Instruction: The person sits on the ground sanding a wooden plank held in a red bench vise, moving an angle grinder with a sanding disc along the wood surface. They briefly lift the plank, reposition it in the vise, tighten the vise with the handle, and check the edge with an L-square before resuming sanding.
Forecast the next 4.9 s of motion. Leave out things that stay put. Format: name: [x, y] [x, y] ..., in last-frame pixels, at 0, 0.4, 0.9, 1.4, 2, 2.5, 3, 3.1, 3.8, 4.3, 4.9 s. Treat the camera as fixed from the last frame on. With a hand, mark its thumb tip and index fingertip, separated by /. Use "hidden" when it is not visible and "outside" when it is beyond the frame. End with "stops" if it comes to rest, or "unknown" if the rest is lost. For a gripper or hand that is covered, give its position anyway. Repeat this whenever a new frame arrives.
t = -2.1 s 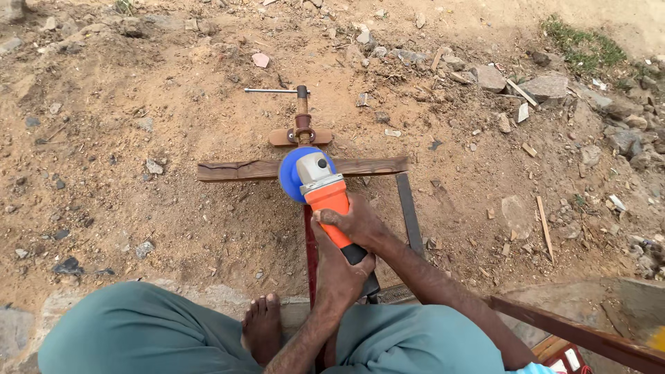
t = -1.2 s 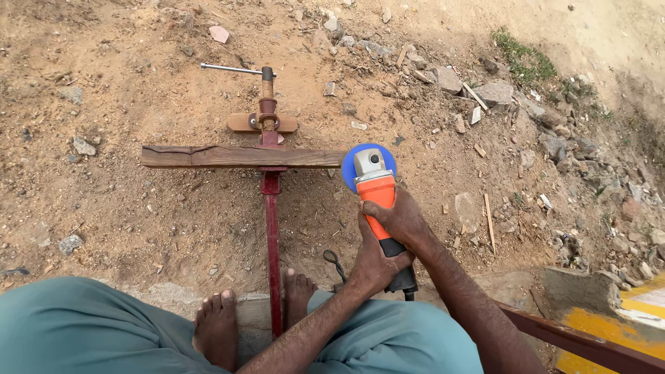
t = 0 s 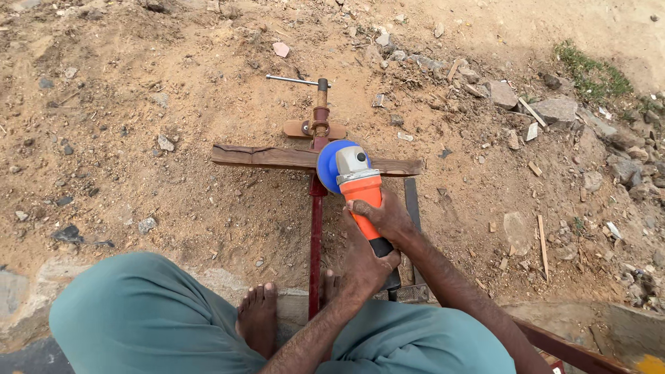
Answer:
orange angle grinder with blue sanding disc: [363, 195] [441, 188] [400, 197] [410, 204] [383, 193] [371, 187] [433, 203] [433, 201] [430, 210] [481, 204] [447, 198]
left hand: [397, 253]/[343, 206] [477, 246]/[421, 199] [447, 263]/[380, 211] [461, 266]/[394, 219] [439, 260]/[371, 212] [424, 257]/[362, 208] [473, 270]/[411, 211] [470, 268]/[407, 211] [474, 272]/[415, 222] [520, 267]/[462, 212] [491, 261]/[431, 213]
right hand: [352, 206]/[354, 199] [428, 197]/[430, 191] [386, 212]/[388, 204] [394, 219]/[396, 209] [369, 211]/[379, 206] [354, 206]/[375, 196] [417, 212]/[418, 209] [414, 212]/[416, 207] [414, 222]/[415, 216] [466, 213]/[465, 208] [437, 212]/[431, 205]

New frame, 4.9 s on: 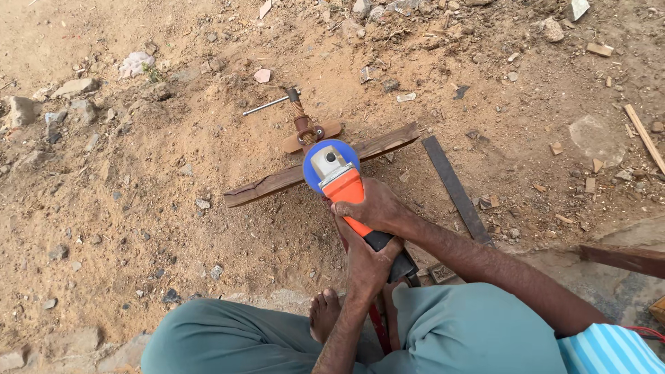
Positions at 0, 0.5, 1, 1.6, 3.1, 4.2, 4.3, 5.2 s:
orange angle grinder with blue sanding disc: [346, 192] [392, 170] [405, 154] [334, 176] [396, 147] [330, 182] [344, 177] [391, 151]
left hand: [401, 240]/[337, 211] [440, 221]/[388, 187] [456, 207]/[404, 175] [385, 222]/[320, 194] [443, 203]/[387, 164] [377, 228]/[317, 199] [390, 227]/[331, 196] [440, 208]/[385, 167]
right hand: [337, 211]/[345, 199] [378, 187]/[394, 176] [394, 173]/[413, 161] [323, 193]/[335, 182] [384, 165]/[406, 149] [319, 196]/[329, 187] [332, 193]/[342, 184] [377, 170]/[407, 150]

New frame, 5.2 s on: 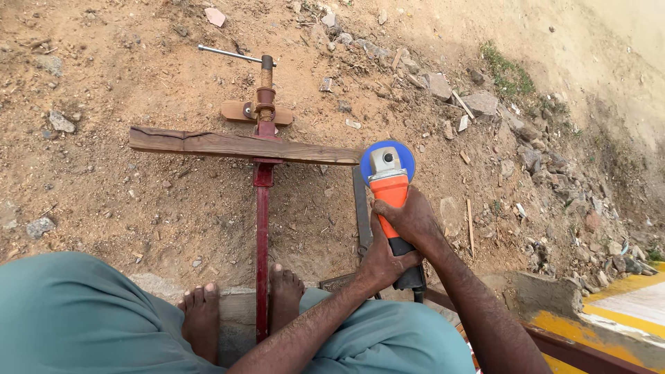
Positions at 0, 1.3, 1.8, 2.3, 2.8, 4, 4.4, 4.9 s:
orange angle grinder with blue sanding disc: [391, 195] [386, 191] [385, 181] [388, 173] [369, 172] [350, 188] [301, 185] [303, 193]
left hand: [425, 256]/[376, 205] [419, 249]/[374, 201] [418, 242]/[368, 191] [415, 232]/[372, 183] [398, 229]/[353, 179] [379, 252]/[325, 199] [340, 243]/[280, 189] [336, 260]/[292, 213]
right hand: [375, 206]/[395, 198] [373, 202]/[389, 196] [369, 193]/[390, 184] [372, 183]/[395, 178] [353, 182]/[374, 174] [334, 199]/[341, 185] [286, 196]/[295, 183] [285, 206]/[298, 198]

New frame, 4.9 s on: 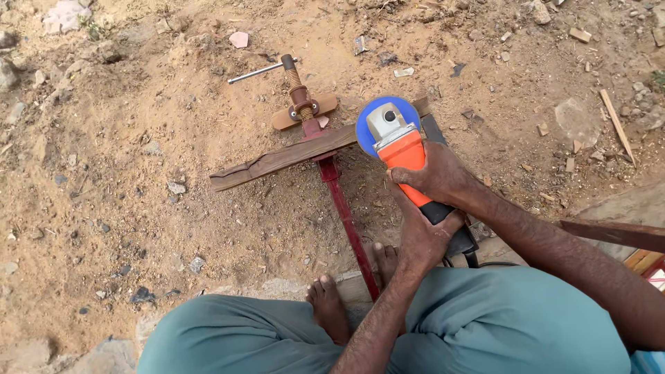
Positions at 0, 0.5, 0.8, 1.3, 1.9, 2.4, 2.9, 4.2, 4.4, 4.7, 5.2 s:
orange angle grinder with blue sanding disc: [405, 157] [445, 140] [425, 142] [368, 160] [427, 135] [458, 121] [332, 143] [247, 165] [247, 164] [262, 165] [257, 167]
left hand: [465, 214]/[401, 180] [507, 200]/[449, 158] [483, 201]/[412, 160] [429, 204]/[356, 180] [490, 187]/[433, 151] [526, 176]/[470, 141] [393, 194]/[315, 167] [295, 217]/[243, 181] [292, 214]/[239, 179] [310, 219]/[249, 188] [308, 216]/[255, 185]
right hand: [392, 176]/[402, 162] [433, 164]/[466, 146] [408, 162]/[420, 147] [357, 180]/[363, 166] [414, 157]/[432, 146] [447, 146]/[481, 127] [321, 164]/[335, 147] [235, 184]/[254, 172] [236, 183]/[255, 172] [247, 186]/[266, 178] [242, 186]/[270, 165]

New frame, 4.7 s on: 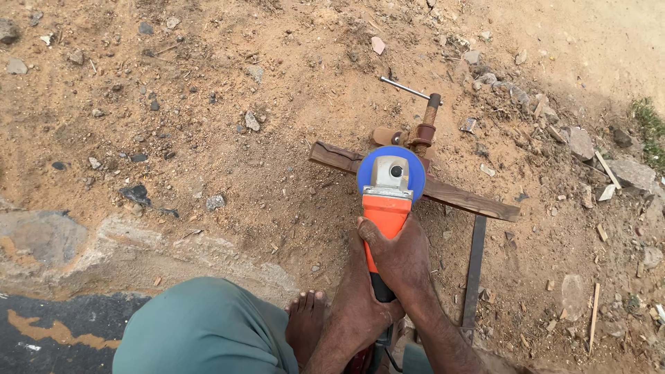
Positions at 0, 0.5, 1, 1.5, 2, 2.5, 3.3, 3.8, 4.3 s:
orange angle grinder with blue sanding disc: [387, 216] [383, 215] [378, 229] [415, 251] [370, 239] [415, 257] [388, 249] [442, 270] [423, 262]
left hand: [413, 300]/[355, 225] [414, 297]/[365, 227] [411, 312]/[352, 238] [434, 329]/[384, 249] [401, 319]/[345, 258] [448, 341]/[399, 266] [420, 333]/[359, 269] [470, 352]/[421, 278] [452, 347]/[398, 275]
right hand: [360, 224]/[372, 225] [358, 222]/[385, 217] [355, 234]/[379, 224] [392, 251]/[402, 246] [351, 249]/[379, 234] [396, 264]/[404, 256] [373, 262]/[394, 252] [428, 275]/[427, 268] [408, 274]/[411, 259]

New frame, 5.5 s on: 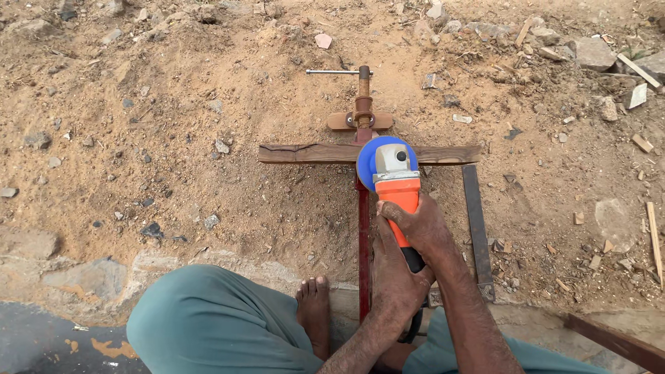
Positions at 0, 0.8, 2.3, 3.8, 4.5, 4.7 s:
orange angle grinder with blue sanding disc: [399, 198] [336, 178] [376, 188] [352, 211] [417, 199] [367, 190]
left hand: [436, 266]/[379, 217] [380, 241]/[313, 194] [425, 247]/[361, 202] [390, 280]/[332, 230] [441, 276]/[390, 212] [403, 254]/[349, 205]
right hand: [382, 206]/[394, 204] [318, 189]/[351, 179] [358, 201]/[371, 196] [334, 224]/[350, 217] [397, 210]/[408, 206] [354, 202]/[361, 196]

